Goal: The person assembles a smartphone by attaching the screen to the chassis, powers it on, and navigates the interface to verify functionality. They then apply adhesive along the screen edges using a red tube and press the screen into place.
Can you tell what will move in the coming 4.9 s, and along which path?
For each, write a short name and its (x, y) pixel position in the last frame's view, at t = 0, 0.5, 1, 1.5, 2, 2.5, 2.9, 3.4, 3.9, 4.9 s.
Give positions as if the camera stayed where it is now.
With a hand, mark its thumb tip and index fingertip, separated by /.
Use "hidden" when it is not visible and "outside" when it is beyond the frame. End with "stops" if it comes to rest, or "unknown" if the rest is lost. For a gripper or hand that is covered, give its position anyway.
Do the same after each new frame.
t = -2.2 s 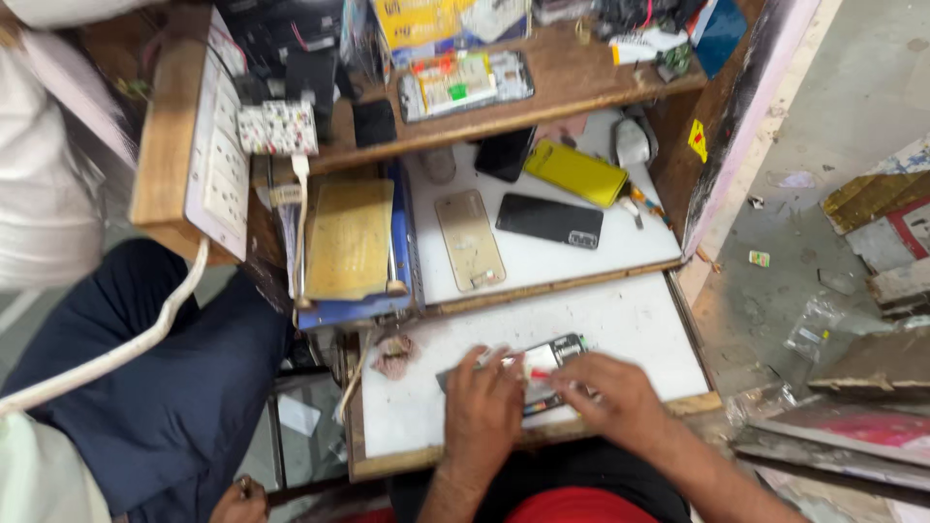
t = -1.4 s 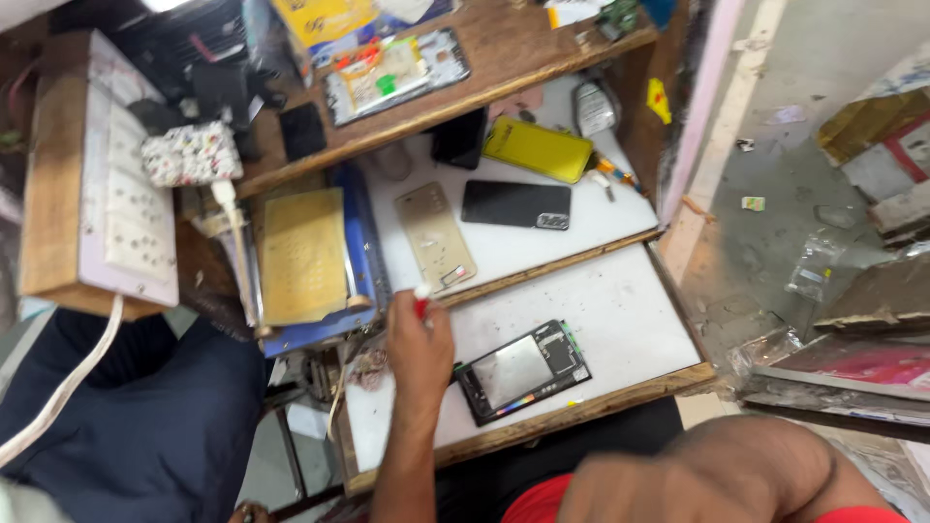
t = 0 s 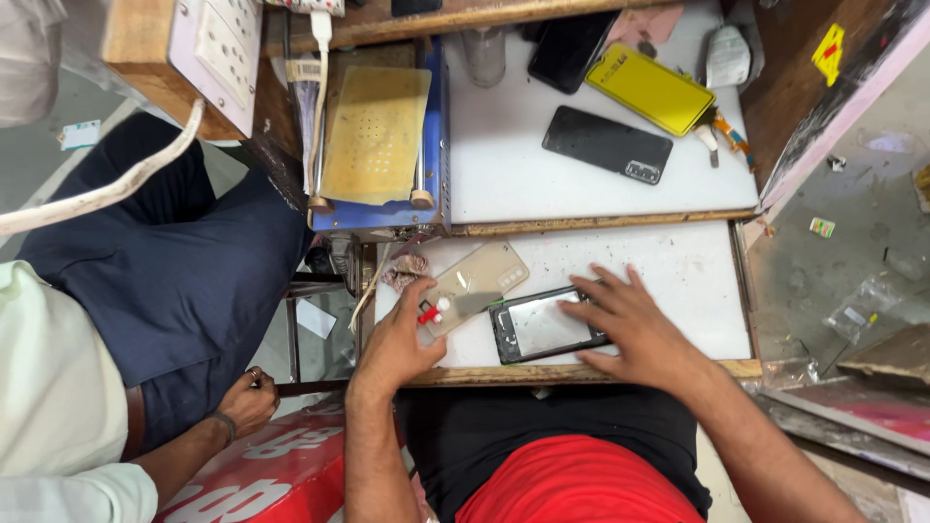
red and white screwdriver: (430, 312) (484, 349) (464, 330) (383, 312) (402, 299) (401, 305) (440, 320) (448, 320) (442, 310) hidden
left hand: (443, 339)/(427, 281) (498, 352)/(478, 331) (473, 339)/(460, 312) (401, 310)/(352, 298) (421, 298)/(376, 279) (418, 302)/(374, 284) (459, 323)/(411, 305) (465, 324)/(422, 298) (461, 311)/(418, 284) (492, 323)/(484, 303)
right hand: (581, 358)/(561, 303) (610, 337)/(622, 301) (613, 337)/(616, 306) (611, 333)/(613, 302) (611, 335)/(615, 305) (616, 340)/(618, 312) (524, 392)/(514, 360) (501, 386)/(497, 344) stops

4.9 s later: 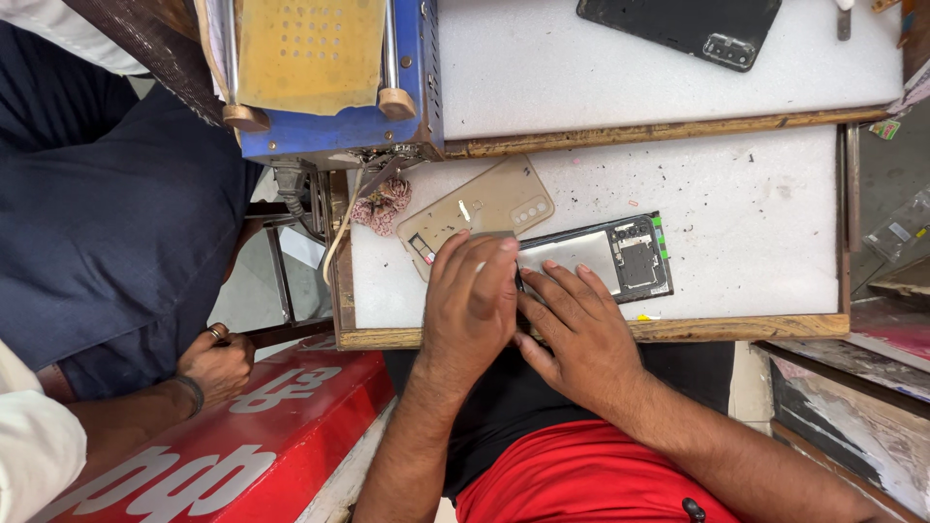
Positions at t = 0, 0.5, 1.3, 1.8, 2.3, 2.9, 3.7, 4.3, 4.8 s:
red and white screwdriver: hidden hidden (514, 252) (501, 238) (499, 237) (491, 247) (432, 255) (387, 243) (437, 285)
left hand: (509, 269)/(502, 251) (515, 270)/(546, 234) (515, 263)/(520, 226) (515, 248)/(505, 211) (508, 240)/(496, 208) (509, 243)/(482, 216) (449, 246)/(439, 234) (406, 239)/(350, 220) (462, 285)/(392, 254)
right hand: (521, 339)/(521, 293) (522, 339)/(520, 293) (523, 336)/(519, 292) (524, 338)/(520, 293) (524, 339)/(522, 295) (520, 338)/(518, 294) (521, 337)/(517, 294) (519, 337)/(515, 293) (544, 327)/(548, 287)

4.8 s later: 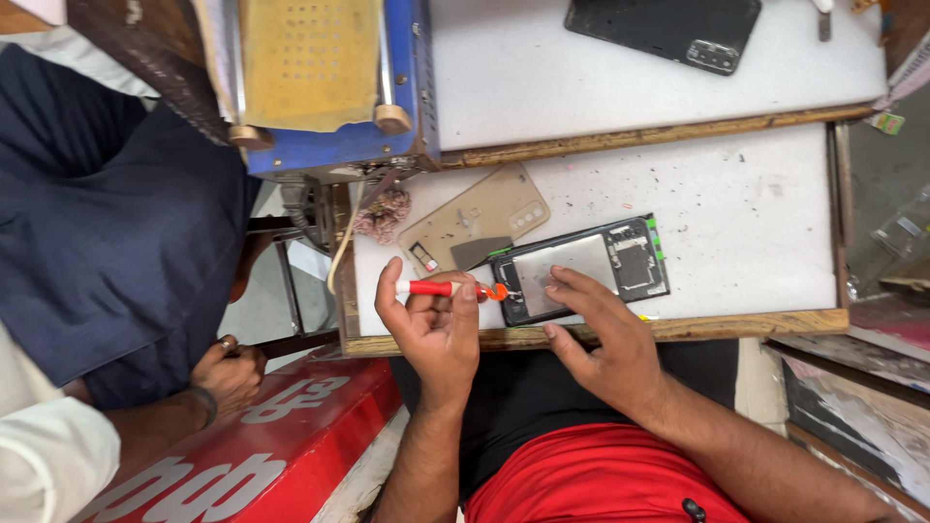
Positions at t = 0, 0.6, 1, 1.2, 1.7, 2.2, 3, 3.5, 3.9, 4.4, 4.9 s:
red and white screwdriver: (443, 289) (499, 300) (515, 318) (532, 328) (521, 322) (448, 298) (474, 279) (462, 259) (462, 256) (529, 257) (532, 262)
open phone chassis with silver battery: (580, 269) (580, 269) (580, 269) (580, 269) (580, 269) (588, 266) (603, 271) (603, 273) (603, 273) (610, 271) (629, 289)
left hand: (467, 289)/(399, 260) (523, 307)/(460, 266) (540, 318)/(484, 296) (553, 327)/(515, 316) (547, 321)/(500, 306) (473, 293)/(410, 287) (499, 281)/(439, 249) (487, 259)/(424, 229) (486, 256)/(427, 228) (529, 261)/(522, 244) (518, 274)/(542, 234)
right hand: (549, 329)/(552, 289) (570, 323)/(566, 308) (567, 320)/(565, 310) (564, 321)/(564, 309) (559, 321)/(561, 308) (539, 349)/(527, 315) (566, 322)/(563, 294) (566, 324)/(560, 295) (564, 323)/(560, 297) (568, 322)/(562, 293) (634, 75)/(650, 5)

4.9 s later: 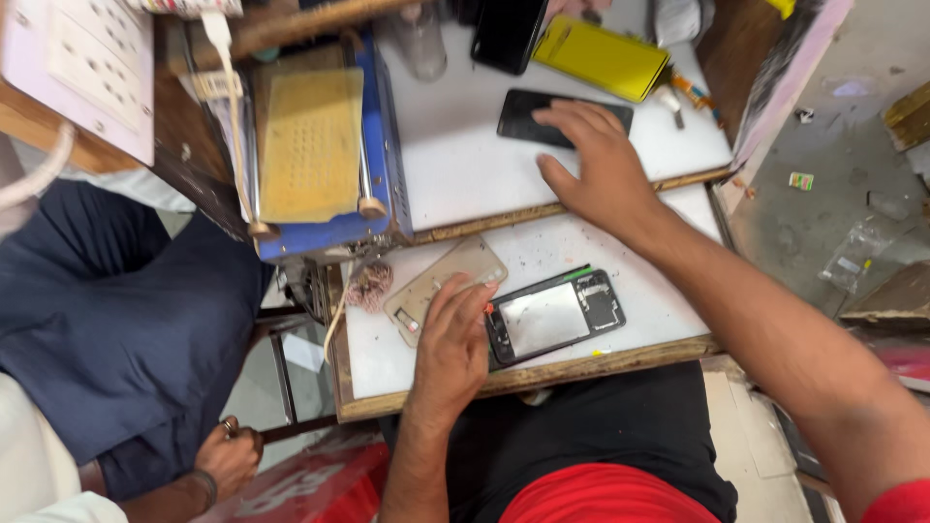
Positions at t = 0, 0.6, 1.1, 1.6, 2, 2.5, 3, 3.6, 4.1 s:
red and white screwdriver: (488, 307) (490, 296) (495, 299) (490, 296) (486, 299) (481, 295) (431, 311) (366, 314) (382, 333)
open phone chassis with silver battery: (557, 317) (557, 317) (557, 317) (560, 304) (554, 308) (551, 308) (547, 308) (538, 311) (536, 309)
left hand: (479, 319)/(491, 282) (488, 305)/(489, 279) (496, 299)/(498, 279) (491, 297)/(488, 275) (489, 306)/(484, 280) (495, 308)/(484, 276) (446, 308)/(412, 289) (381, 311)/(336, 303) (401, 331)/(343, 323)
right hand: (544, 161)/(544, 116) (531, 27)/outside (544, 62)/(541, 37) (520, 355)/(504, 341) (515, 358)/(505, 339) (515, 357)/(505, 340) (523, 356)/(510, 345) (529, 361)/(518, 357) (527, 349)/(521, 346)

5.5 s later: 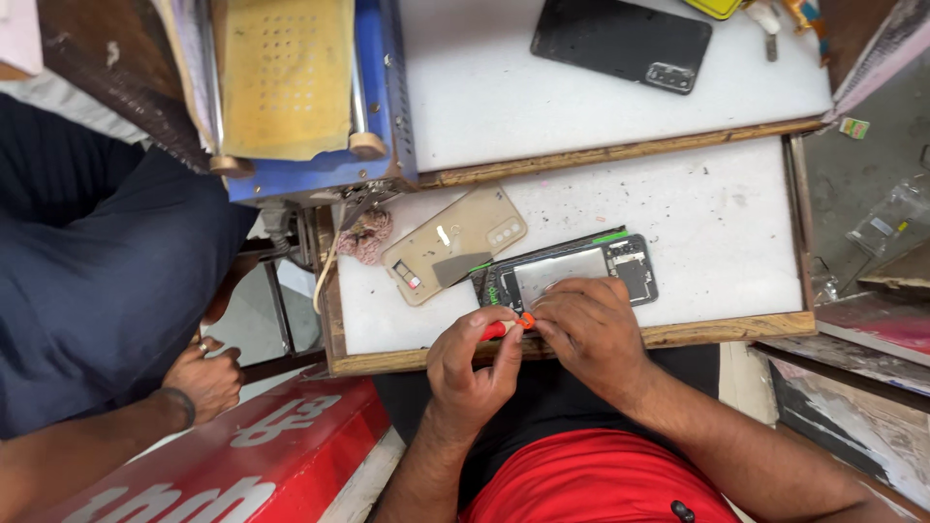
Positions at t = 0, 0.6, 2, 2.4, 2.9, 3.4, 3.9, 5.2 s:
red and white screwdriver: (501, 328) (492, 330) (456, 309) (457, 309) (494, 300) (497, 298) (509, 280) (503, 286)
left hand: (518, 327)/(479, 318) (515, 329)/(468, 317) (476, 301)/(424, 296) (478, 302)/(427, 297) (505, 309)/(502, 304) (512, 307)/(519, 287) (497, 309)/(514, 286) (507, 292)/(496, 274)
right hand: (538, 322)/(538, 311) (532, 323)/(537, 313) (534, 315)/(533, 289) (535, 315)/(532, 290) (535, 316)/(530, 294) (521, 330)/(527, 307) (522, 335)/(527, 306) (532, 338)/(528, 286)

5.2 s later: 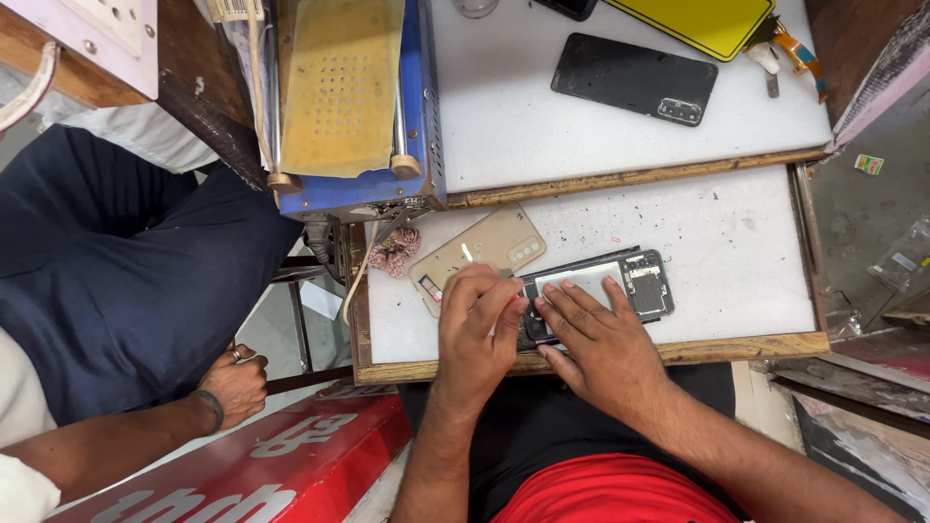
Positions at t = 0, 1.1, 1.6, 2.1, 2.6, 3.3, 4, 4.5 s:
red and white screwdriver: (520, 295) (482, 294) (400, 274) (429, 306) (481, 324) (495, 329) (533, 327) (502, 330)
left hand: (523, 302)/(514, 283) (492, 297)/(480, 281) (415, 273)/(366, 255) (448, 303)/(389, 280) (508, 325)/(453, 294) (519, 327)/(472, 304) (539, 355)/(544, 330) (518, 331)/(487, 308)
right hand: (544, 351)/(542, 302) (549, 349)/(542, 307) (563, 344)/(552, 329) (565, 341)/(552, 326) (574, 338)/(554, 328) (575, 340)/(553, 329) (569, 339)/(557, 330) (563, 347)/(548, 338)

